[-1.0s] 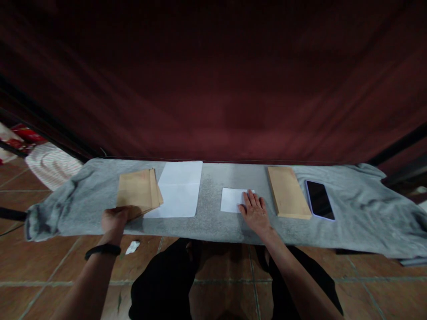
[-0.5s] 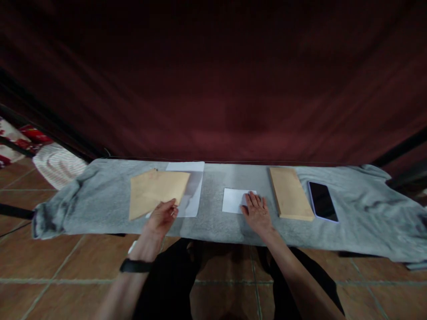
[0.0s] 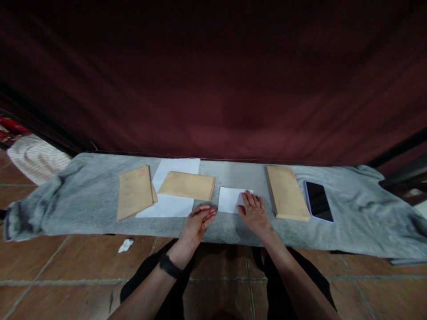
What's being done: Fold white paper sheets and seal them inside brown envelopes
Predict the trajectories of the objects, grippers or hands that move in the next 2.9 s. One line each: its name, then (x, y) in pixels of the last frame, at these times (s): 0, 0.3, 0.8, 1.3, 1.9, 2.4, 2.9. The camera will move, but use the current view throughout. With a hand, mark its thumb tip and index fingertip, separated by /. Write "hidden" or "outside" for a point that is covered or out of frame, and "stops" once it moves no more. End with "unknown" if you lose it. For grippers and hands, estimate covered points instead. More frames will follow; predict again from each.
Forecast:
brown paper envelope: (187, 185) (187, 184) (187, 186) (184, 188) (193, 190) (207, 192) (211, 192)
left hand: (211, 208)/(208, 207) (203, 204)/(204, 179) (200, 205)/(199, 183) (199, 204)/(200, 180) (213, 213)/(213, 176) (226, 213)/(228, 180) (227, 207)/(236, 183)
right hand: (241, 207)/(243, 195) (238, 204)/(239, 194) (228, 209)/(227, 196) (214, 187)/(215, 187) (219, 188)/(222, 189) (235, 193)/(236, 194) (229, 195)/(228, 194)

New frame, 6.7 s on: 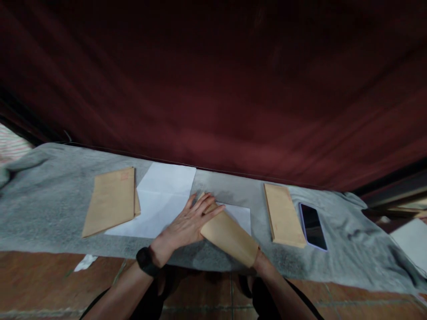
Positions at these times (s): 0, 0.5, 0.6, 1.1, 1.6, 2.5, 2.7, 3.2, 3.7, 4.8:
brown paper envelope: (223, 231) (218, 233) (219, 232) (208, 222) (190, 212) (189, 211) (189, 208) (190, 208) (200, 209) (210, 211)
folded white paper: (236, 218) (236, 218) (236, 218) (236, 218) (236, 218) (254, 202) (244, 205) (239, 216) (238, 213) (242, 206)
left hand: (206, 228)/(223, 207) (218, 245)/(246, 236) (218, 243)/(248, 234) (211, 231)/(230, 207) (198, 221)/(208, 192) (198, 223)/(204, 190) (200, 222)/(204, 189) (200, 220)/(207, 190) (210, 221)/(217, 193) (221, 226)/(225, 195)

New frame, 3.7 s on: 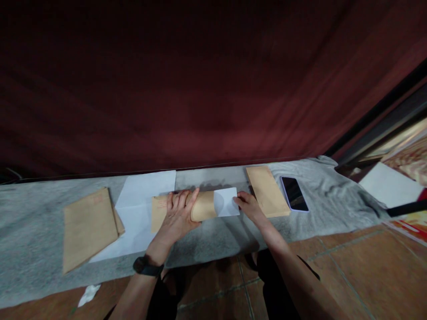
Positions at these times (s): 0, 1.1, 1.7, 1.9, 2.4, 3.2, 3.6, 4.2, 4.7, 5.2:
brown paper envelope: (183, 210) (193, 208) (201, 196) (210, 182) (206, 189) (209, 190) (219, 199) stops
left hand: (198, 218)/(197, 190) (209, 219)/(205, 190) (210, 214)/(202, 186) (202, 199)/(186, 187) (215, 210)/(212, 206) (215, 216)/(212, 207) (215, 224)/(212, 215) (219, 197)/(220, 185) (227, 190)/(229, 181) (228, 223)/(231, 207)
right hand: (234, 198)/(236, 203) (224, 204)/(224, 202) (227, 202)/(226, 201) (230, 201)/(231, 197) (224, 204)/(223, 201) (225, 206)/(226, 206) (231, 206)/(230, 196) (218, 221)/(217, 204) (220, 224)/(217, 207) (234, 208)/(228, 210)

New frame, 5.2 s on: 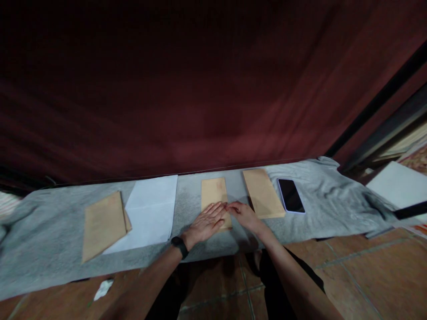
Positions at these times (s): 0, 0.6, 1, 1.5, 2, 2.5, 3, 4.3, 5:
left hand: (223, 223)/(227, 208) (215, 243)/(220, 229) (214, 244)/(221, 231) (212, 245)/(218, 231) (212, 246)/(218, 231) (213, 246)/(219, 229) (213, 245)/(218, 232) (224, 215)/(228, 202) (209, 235)/(213, 228)
right hand: (229, 209)/(223, 210) (220, 233)/(216, 219) (220, 246)/(216, 229) (222, 231)/(217, 221) (218, 194)/(219, 184) (204, 188)/(205, 178) (206, 222)/(200, 210) (224, 243)/(216, 233) (228, 233)/(222, 228)

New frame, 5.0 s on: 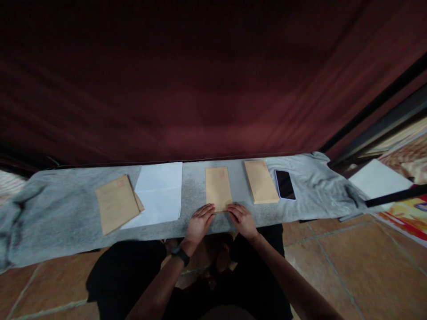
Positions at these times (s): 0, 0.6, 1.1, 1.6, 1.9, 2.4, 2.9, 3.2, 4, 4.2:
left hand: (214, 216)/(217, 210) (212, 211)/(215, 208) (217, 220)/(219, 210) (215, 223)/(217, 209) (213, 224)/(213, 210) (226, 214)/(229, 204) (229, 188)/(229, 178) (229, 180)/(228, 170) (220, 225)/(223, 211) (219, 224)/(222, 210)
right hand: (230, 215)/(225, 211) (229, 209)/(226, 209) (229, 211)/(225, 205) (223, 222)/(220, 210) (228, 222)/(225, 210) (229, 221)/(226, 211) (228, 221)/(225, 208) (228, 221)/(225, 208) (227, 221)/(224, 209) (224, 220)/(221, 209)

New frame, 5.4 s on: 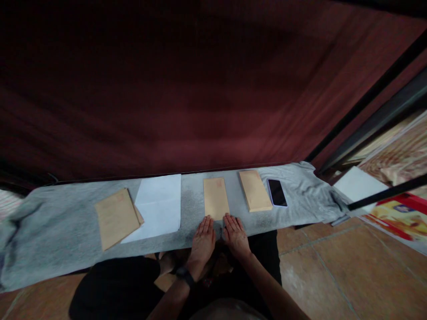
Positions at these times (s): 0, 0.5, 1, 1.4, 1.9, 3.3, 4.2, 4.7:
left hand: (212, 232)/(214, 220) (208, 219)/(207, 209) (220, 212)/(220, 209) (224, 218)/(219, 216) (217, 218)/(213, 216) (226, 212)/(232, 203) (195, 175)/(195, 175) (193, 166)/(192, 168)
right hand: (226, 229)/(223, 217) (224, 230)/(222, 216) (227, 217)/(224, 209) (225, 217)/(224, 226) (224, 229)/(222, 217) stops

